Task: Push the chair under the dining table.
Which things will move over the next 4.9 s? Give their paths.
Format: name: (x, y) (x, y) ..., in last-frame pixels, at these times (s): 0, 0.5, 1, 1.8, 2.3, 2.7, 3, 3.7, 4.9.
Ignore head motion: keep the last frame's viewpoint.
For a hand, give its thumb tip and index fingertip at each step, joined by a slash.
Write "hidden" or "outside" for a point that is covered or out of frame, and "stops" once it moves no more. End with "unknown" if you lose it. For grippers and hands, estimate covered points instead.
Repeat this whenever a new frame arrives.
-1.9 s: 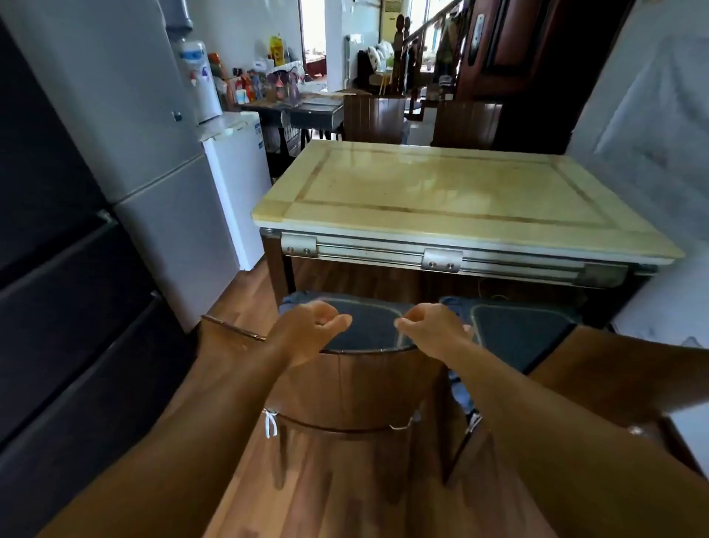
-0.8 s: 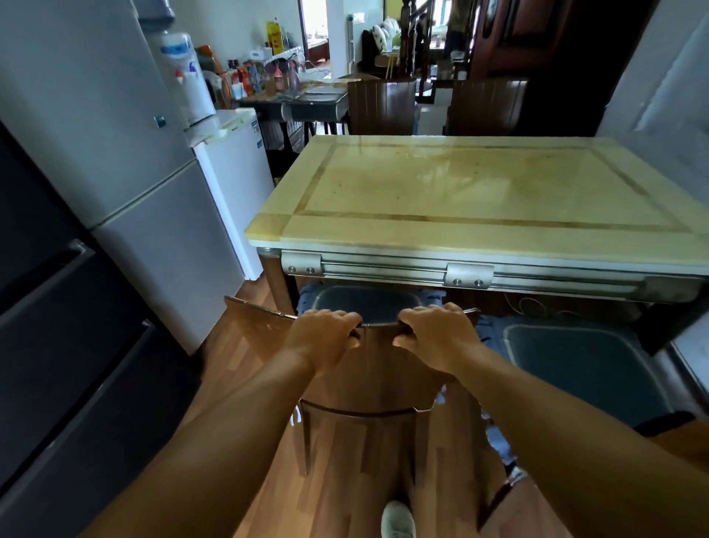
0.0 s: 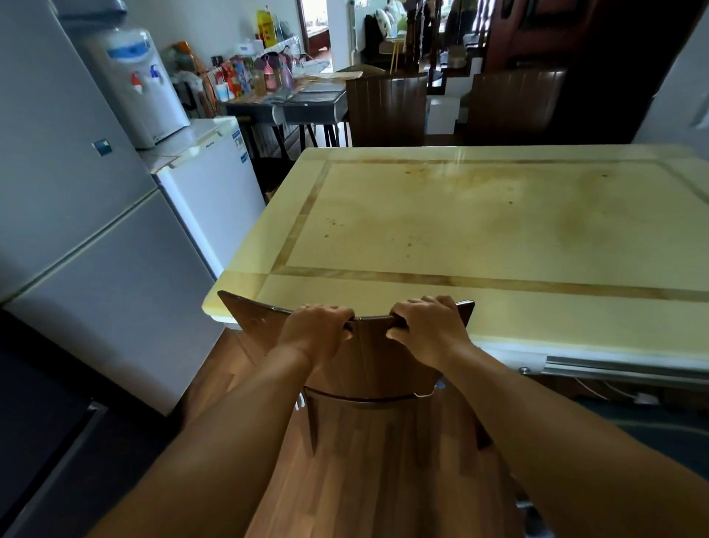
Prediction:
wooden chair with blue cushion: (654, 438) (654, 438) (654, 438) hidden outside outside outside outside outside
left hand: (351, 324)/(352, 313) (367, 320)/(359, 283) outside/(602, 506) unknown
right hand: (385, 322)/(391, 315) (371, 321)/(384, 275) outside/(625, 488) unknown

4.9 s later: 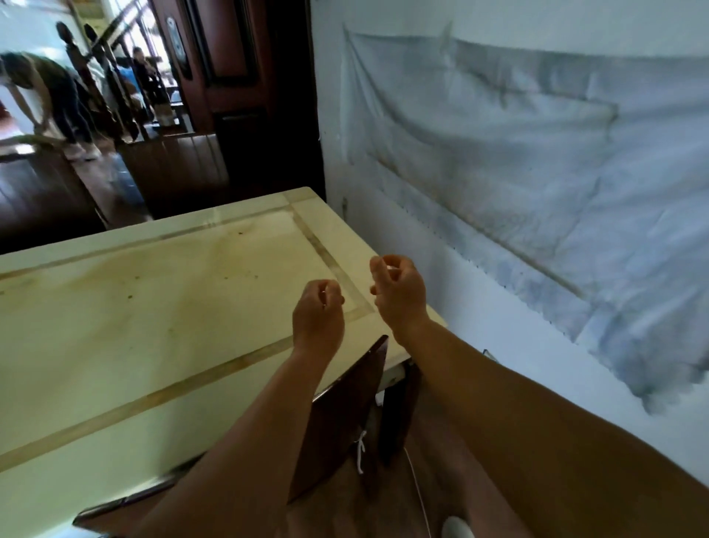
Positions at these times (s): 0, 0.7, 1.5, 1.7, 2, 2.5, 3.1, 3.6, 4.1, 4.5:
left hand: (331, 281)/(339, 286) (418, 193)/(421, 196) (328, 184)/(328, 184) (308, 193)/(307, 194) (281, 187)/(277, 189) (261, 161)/(258, 165) (240, 142)/(239, 143) (222, 124)/(219, 127) (191, 123)/(185, 127) (180, 135)/(174, 139)
right hand: (375, 255)/(380, 258) (457, 175)/(459, 179) (345, 166)/(340, 176) (321, 176)/(316, 186) (285, 175)/(281, 184) (260, 147)/(261, 153) (243, 128)/(245, 132) (220, 107)/(221, 113) (180, 112)/(177, 117) (154, 129)/(153, 135)

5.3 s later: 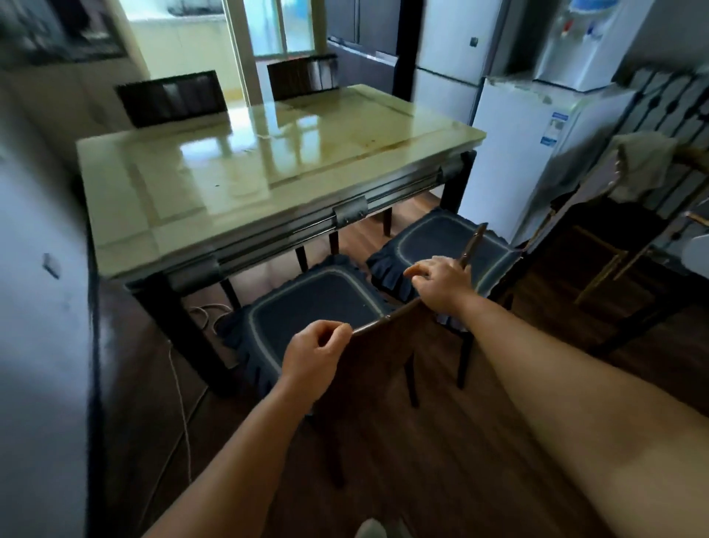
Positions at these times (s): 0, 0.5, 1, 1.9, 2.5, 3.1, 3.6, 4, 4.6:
wooden chair with blue cushion: (354, 349) (354, 349) (371, 328) (307, 263) (286, 257) (276, 257) stops
left hand: (350, 321)/(353, 330) (313, 323)/(330, 324) (334, 333)/(310, 339) (226, 219)/(221, 222) (210, 217)/(205, 220) (235, 192)/(231, 199) (337, 154)/(341, 158) (478, 147)/(485, 151) (602, 162)/(592, 171)
right hand: (415, 273)/(404, 272) (445, 246)/(460, 215) (457, 230)/(458, 216) (355, 161)/(357, 154) (332, 160)/(333, 155) (307, 157)/(321, 144) (363, 134)/(361, 143) (499, 129)/(491, 140) (620, 131)/(612, 132)

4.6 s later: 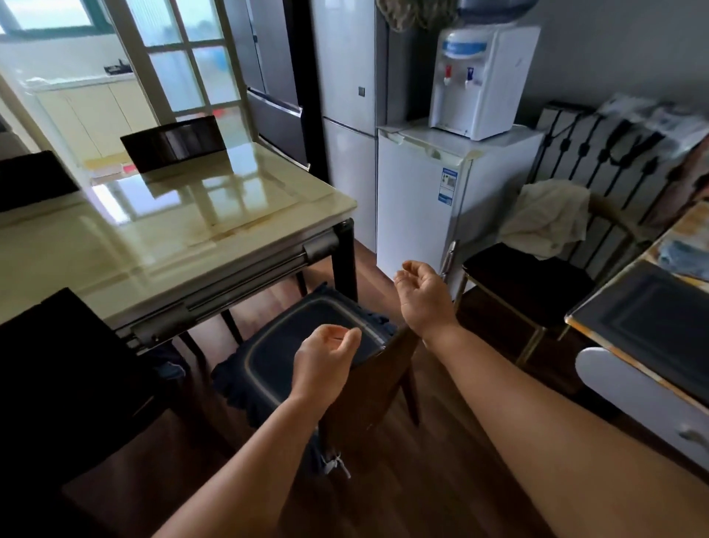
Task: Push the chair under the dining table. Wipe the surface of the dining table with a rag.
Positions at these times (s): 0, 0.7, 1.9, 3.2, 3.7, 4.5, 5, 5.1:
wooden chair with blue cushion: (349, 372) (349, 372) (305, 345) (268, 303) (292, 277) stops
left hand: (357, 325)/(354, 331) (309, 329)/(328, 351) (212, 305)/(206, 301) (169, 248)/(172, 254) (201, 228)/(167, 246) (481, 190)/(483, 199) (686, 233)/(672, 235) (697, 236)/(679, 237)
right hand: (396, 268)/(399, 262) (435, 261)/(436, 240) (358, 236)/(369, 221) (299, 204)/(314, 199) (281, 199)/(306, 195) (510, 187)/(497, 197) outside outside

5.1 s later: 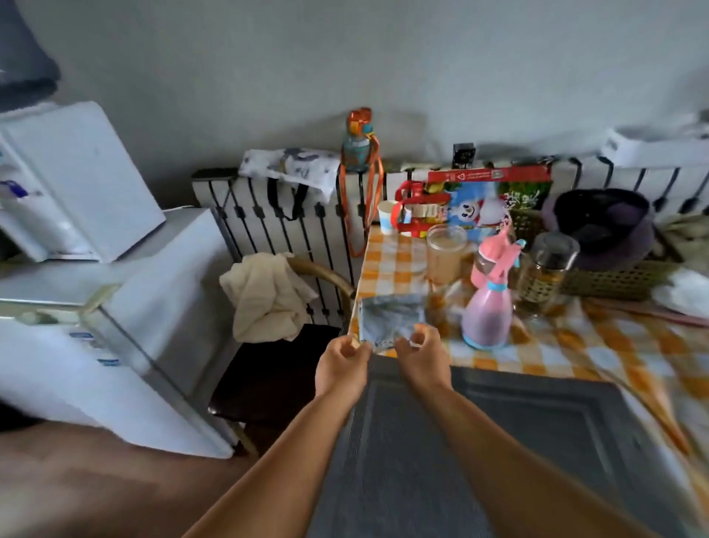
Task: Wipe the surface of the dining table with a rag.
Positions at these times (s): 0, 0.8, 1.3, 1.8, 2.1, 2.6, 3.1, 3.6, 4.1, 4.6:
gray rag: (391, 318) (391, 312) (150, 383) hidden hidden hidden hidden hidden hidden hidden
left hand: (366, 339)/(355, 336) (371, 317)/(370, 314) (110, 415)/(116, 404) unknown
right hand: (397, 335)/(411, 326) (403, 310)/(408, 302) (172, 380)/(171, 350) unknown

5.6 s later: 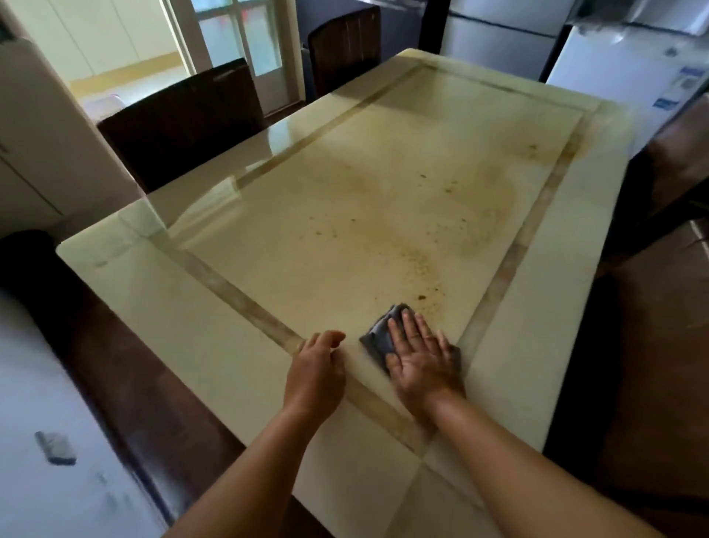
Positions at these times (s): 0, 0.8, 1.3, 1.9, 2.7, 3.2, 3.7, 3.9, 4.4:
gray rag: (408, 342) (353, 297) (357, 262) (232, 301) (203, 297) (227, 210) (210, 233) (305, 223) (244, 313)
left hand: (335, 344)/(342, 329) (328, 304)/(326, 285) (255, 307)/(254, 289) (221, 306)/(216, 292) (146, 326)/(126, 323) (148, 269)/(127, 258) (147, 265)/(146, 255) (149, 265)/(162, 268) (189, 303)/(188, 291)
right hand: (386, 347)/(391, 311) (327, 309)/(333, 274) (338, 264)/(338, 240) (215, 333)/(196, 299) (187, 310)/(170, 288) (205, 213)/(208, 193) (190, 238)/(187, 217) (284, 222)/(289, 204) (214, 332)/(210, 300)

